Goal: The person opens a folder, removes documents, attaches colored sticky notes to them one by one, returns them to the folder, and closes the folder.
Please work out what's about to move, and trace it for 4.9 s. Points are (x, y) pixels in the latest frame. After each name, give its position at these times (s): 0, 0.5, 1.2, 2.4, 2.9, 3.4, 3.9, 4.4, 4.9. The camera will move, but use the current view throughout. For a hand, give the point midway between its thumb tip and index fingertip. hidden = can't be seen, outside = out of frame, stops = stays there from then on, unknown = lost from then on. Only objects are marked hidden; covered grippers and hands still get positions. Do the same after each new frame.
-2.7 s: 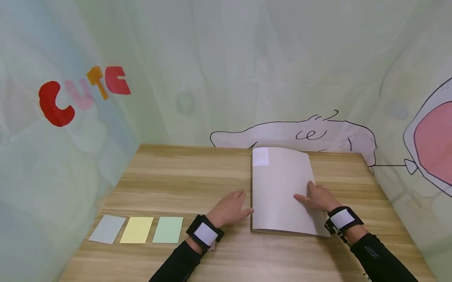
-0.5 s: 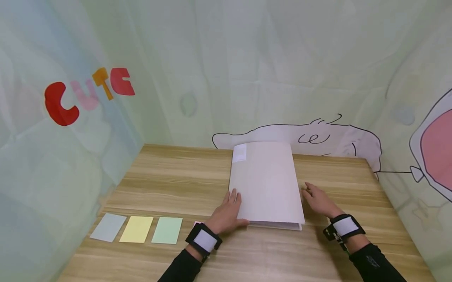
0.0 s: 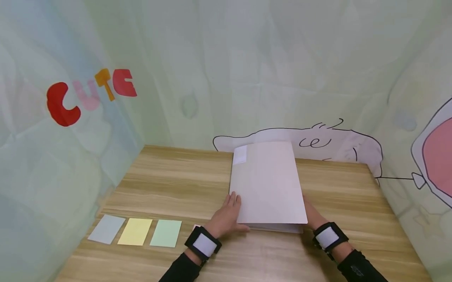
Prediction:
white folder with metal clip: (266, 183) (264, 180) (245, 179) (224, 182) stops
left hand: (235, 211) (230, 206) (220, 199) (154, 187) (167, 201) (196, 198) (220, 188) (227, 185) (224, 189)

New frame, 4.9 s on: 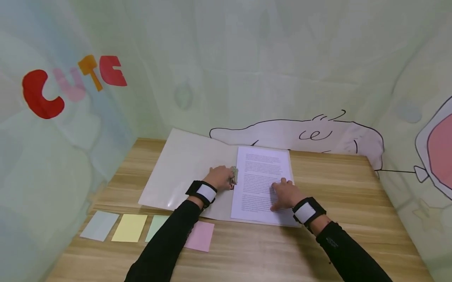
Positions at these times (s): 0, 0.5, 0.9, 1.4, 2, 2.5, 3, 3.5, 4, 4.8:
left hand: (222, 184) (222, 185) (223, 183) (223, 177) (224, 172) (227, 160) (224, 165) (223, 168) (225, 189) (206, 216)

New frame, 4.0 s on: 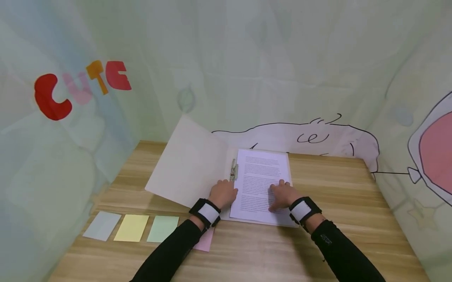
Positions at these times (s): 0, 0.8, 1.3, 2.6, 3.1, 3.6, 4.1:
white folder with metal clip: (224, 174) (224, 174) (224, 178) (226, 178) (220, 178) (213, 178) (201, 177)
left hand: (225, 190) (207, 216) (192, 219) (204, 197) (193, 196) (182, 199) (165, 197)

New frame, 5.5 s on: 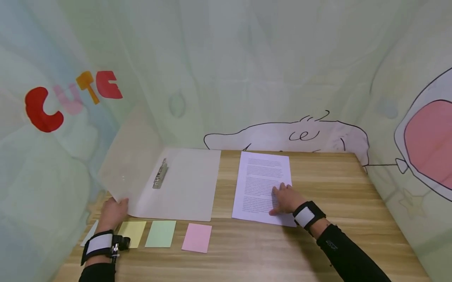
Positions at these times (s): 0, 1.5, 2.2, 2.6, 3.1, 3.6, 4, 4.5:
white folder with metal clip: (160, 178) (139, 176) stops
pink sticky note pad: (197, 237) (197, 237) (197, 237) (197, 237) (200, 238) (218, 225) (245, 196) (254, 183)
left hand: (118, 199) (94, 206) (150, 208) (192, 228) (194, 234) (214, 212) (236, 183) (243, 172)
right hand: (262, 200) (263, 199) (263, 200) (264, 200) (265, 200) (261, 202) (251, 191) (250, 186)

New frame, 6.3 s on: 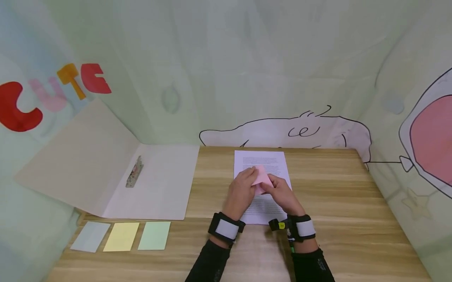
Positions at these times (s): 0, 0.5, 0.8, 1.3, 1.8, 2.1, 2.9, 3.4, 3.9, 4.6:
pink sticky note pad: (262, 180) (261, 186) (262, 186) (265, 189) (290, 178) (304, 171) (308, 166) stops
single pink sticky note: hidden hidden (252, 177) (237, 172) (233, 164) (232, 164) (230, 167) (232, 169) (248, 174) (250, 169)
left hand: (248, 174) (244, 175) (241, 173) (226, 173) (222, 166) (222, 167) (220, 170) (223, 171) (235, 173) (236, 173)
right hand: (250, 181) (252, 183) (253, 184) (260, 187) (286, 176) (299, 171) (304, 173) (298, 171) (249, 171) (241, 165)

